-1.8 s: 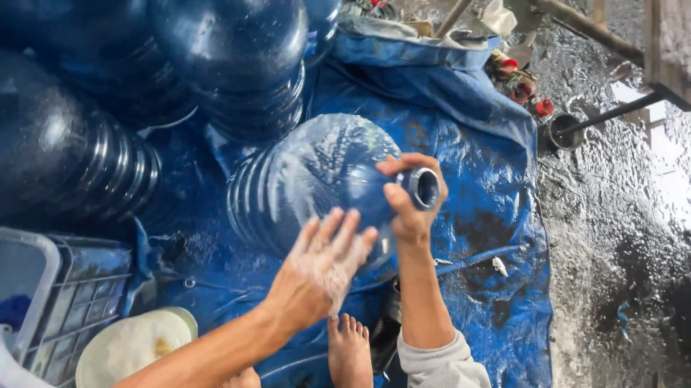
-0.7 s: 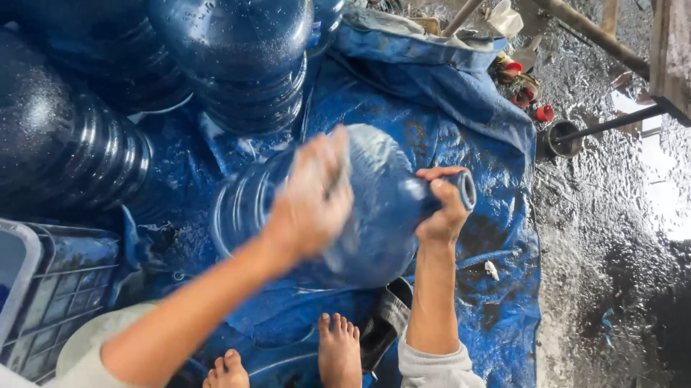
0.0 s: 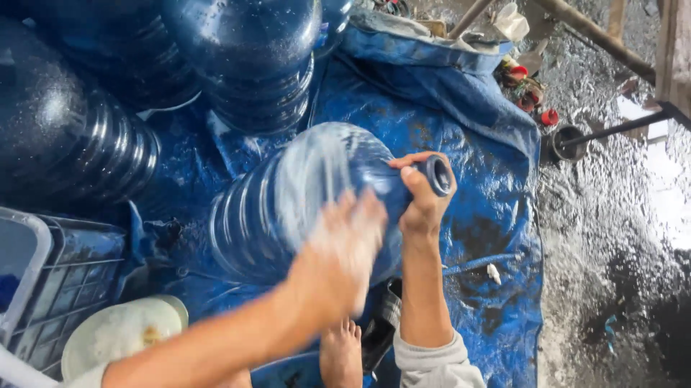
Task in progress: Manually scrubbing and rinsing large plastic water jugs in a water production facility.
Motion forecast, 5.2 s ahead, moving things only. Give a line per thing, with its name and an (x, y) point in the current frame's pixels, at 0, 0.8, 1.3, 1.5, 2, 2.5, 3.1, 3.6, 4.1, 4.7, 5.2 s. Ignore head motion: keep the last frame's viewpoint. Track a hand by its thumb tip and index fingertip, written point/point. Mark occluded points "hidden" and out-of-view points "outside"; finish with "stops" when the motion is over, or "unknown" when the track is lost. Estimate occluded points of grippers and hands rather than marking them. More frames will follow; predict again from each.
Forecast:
large blue plastic water jug: (318, 203) (306, 189) (323, 197) (329, 216) (328, 224) (322, 230) (299, 228) (291, 206) (308, 211) (318, 226) (320, 223)
dark green scouring pad: hidden hidden hidden (324, 154) (312, 129) (304, 135) hidden hidden hidden (288, 166) (307, 160)
left hand: (364, 255)/(376, 208) (337, 255)/(349, 211) (361, 278)/(381, 244) (331, 166)/(327, 128) (324, 156)/(314, 113) (318, 163)/(311, 114) (345, 227)/(346, 183) (336, 278)/(346, 235) (323, 233)/(322, 192) (303, 189)/(280, 137) (324, 181)/(304, 131)
right hand: (409, 180)/(414, 167) (361, 204)/(374, 179) (418, 194)/(428, 181) (417, 197)/(430, 188) (417, 213)/(427, 196) (405, 216)/(413, 198) (386, 214)/(391, 193) (364, 186)/(376, 170) (387, 199)/(405, 187) (411, 176)/(421, 171) (420, 178)/(428, 176)

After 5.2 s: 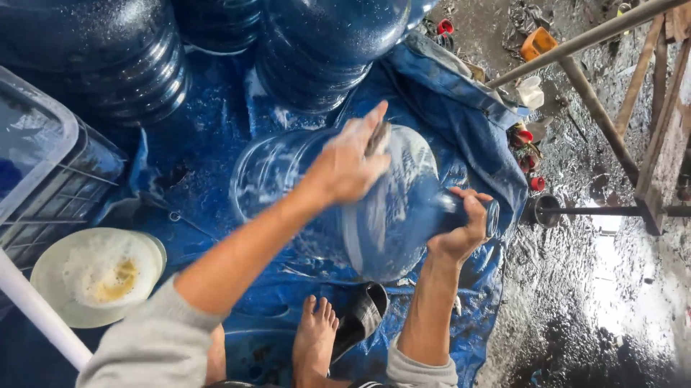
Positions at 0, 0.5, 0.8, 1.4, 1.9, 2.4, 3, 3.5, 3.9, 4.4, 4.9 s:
large blue plastic water jug: (354, 203) (347, 211) (348, 206) (342, 214) (334, 226) (340, 204) (337, 225) (365, 220) (372, 222) (366, 219) (372, 218)
dark green scouring pad: (377, 138) (325, 153) (325, 196) (307, 206) (324, 148) (312, 188) (313, 220) (118, 255) (157, 238) (211, 215) (274, 192)
left hand: (387, 162)/(383, 110) (335, 168)/(329, 122) (335, 213)/(323, 161) (321, 210)/(305, 163) (333, 169)/(326, 125) (325, 212)/(311, 163) (310, 235)/(310, 183) (127, 267)/(107, 243) (145, 268)/(131, 267) (218, 229)/(206, 196) (281, 205)/(277, 168)
right hand: (469, 192)/(474, 193) (466, 211)/(480, 201) (481, 198)/(489, 195) (486, 215)/(485, 203) (467, 227)/(477, 213) (473, 230)/(485, 204) (474, 229)/(483, 213) (500, 237)/(490, 229) (466, 258)/(457, 260) (478, 247)/(469, 251) (480, 240)/(472, 241)

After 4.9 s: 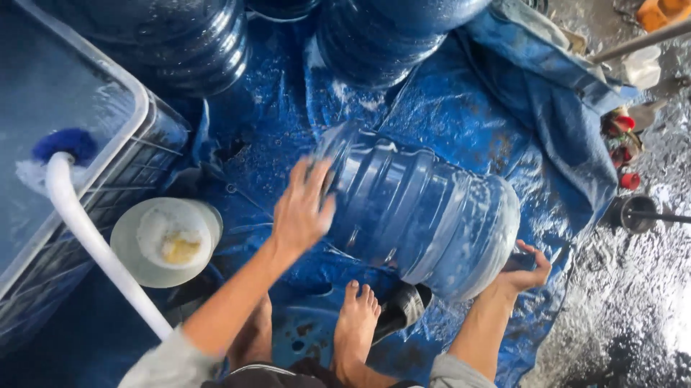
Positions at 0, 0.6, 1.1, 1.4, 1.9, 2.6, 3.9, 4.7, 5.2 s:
large blue plastic water jug: (419, 213) (404, 234) (406, 217) (406, 222) (415, 219) (398, 221) (410, 197) (405, 227) (402, 227)
dark green scouring pad: (323, 181) (294, 189) (290, 197) (292, 212) (322, 184) (282, 215) (294, 174) (281, 188) (350, 144)
left hand: (328, 194)/(328, 157) (308, 208)/(294, 170) (302, 222)/(289, 182) (307, 225)/(288, 201) (328, 191)/(324, 154) (304, 212)/(282, 181) (306, 180)/(293, 146) (296, 191)/(279, 156) (350, 155)/(350, 136)
right hand: (539, 252)/(529, 252) (541, 250)/(529, 254) (535, 250)/(528, 242) (523, 245)/(517, 250) (529, 245)/(519, 245) (526, 262)/(525, 252) (541, 239)/(546, 225) (545, 219)/(546, 214) (540, 214)/(555, 210)

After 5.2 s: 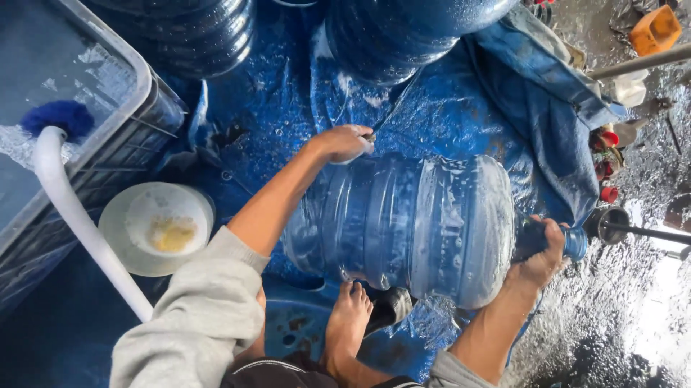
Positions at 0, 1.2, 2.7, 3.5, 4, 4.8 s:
large blue plastic water jug: (410, 226) (419, 184) (392, 193) (382, 209) (385, 225) (385, 216)
dark green scouring pad: (368, 138) (354, 221) (353, 215) (379, 205) (294, 141) (324, 183)
left hand: (369, 150)/(367, 129) (359, 222)/(361, 202) (360, 224)/(355, 183) (375, 209)/(373, 157) (308, 152)/(298, 121) (332, 191)/(319, 153)
right hand: (554, 226)/(566, 223) (556, 212)/(548, 221) (549, 233)/(550, 233) (544, 246)/(552, 233) (546, 254)/(554, 236) (554, 240)/(562, 234)

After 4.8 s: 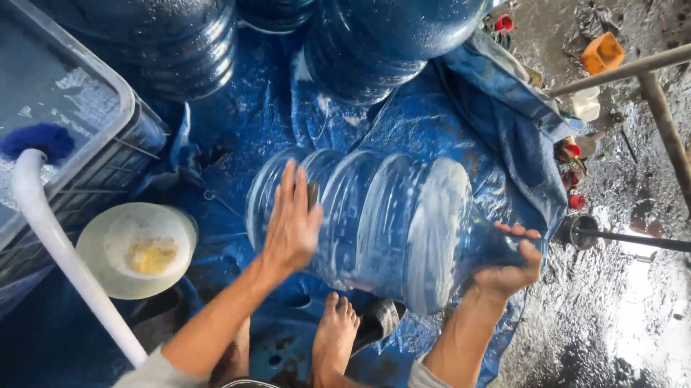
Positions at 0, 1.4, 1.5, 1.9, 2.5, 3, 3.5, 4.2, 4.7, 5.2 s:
large blue plastic water jug: (373, 226) (387, 216) (373, 216) (369, 235) (368, 199) (363, 217) (377, 199) (370, 222) (389, 218) (394, 221)
dark green scouring pad: (312, 196) (304, 224) (318, 219) (341, 225) (379, 235) (388, 94) (330, 206) hidden hidden (312, 184)
left hand: (320, 204)/(306, 168) (308, 234)/(297, 198) (325, 236)/(316, 199) (366, 148)/(376, 146) (379, 247)/(377, 208) (393, 114)/(393, 98) (332, 225)/(331, 183) (333, 250)/(337, 215) (354, 174)/(352, 141) (317, 191)/(312, 160)
right hand: (530, 241)/(537, 235) (537, 230)/(535, 233) (531, 228)/(534, 233) (512, 254)/(523, 234) (516, 225)/(523, 227) (494, 234)/(514, 218) (519, 228)/(528, 225) (517, 247)/(524, 239) (535, 254)/(542, 247) (533, 258)/(534, 251)

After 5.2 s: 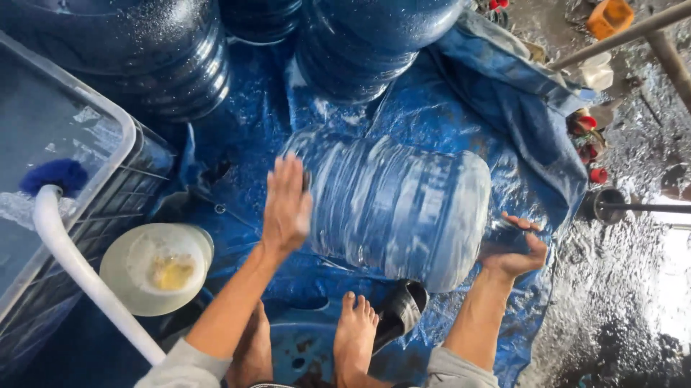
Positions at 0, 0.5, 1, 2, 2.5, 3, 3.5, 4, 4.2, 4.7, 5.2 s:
large blue plastic water jug: (391, 210) (380, 222) (379, 216) (364, 191) (286, 180) (240, 177) (209, 178) (281, 148) (323, 143) (319, 169) (287, 174)
dark green scouring pad: (306, 181) (344, 142) (332, 146) (116, 286) (116, 286) (116, 286) (116, 286) hidden hidden hidden hidden
green plastic cup: hidden hidden hidden outside outside outside outside outside outside (4, 220) (56, 27)
left hand: (307, 187)/(298, 157) (339, 153)/(344, 132) (344, 154)/(343, 126) (188, 281)/(163, 263) outside outside outside (200, 33)/outside (16, 65)/outside outside (70, 61)/outside
right hand: (534, 234)/(536, 227) (528, 242)/(537, 222) (525, 241)/(533, 222) (480, 155)/(481, 144) (319, 100)/(329, 72) (201, 122)/(198, 81) (96, 144)/(86, 87) (203, 71)/(212, 3) (294, 64)/(313, 19) (286, 126)/(303, 81) (202, 114)/(234, 71)

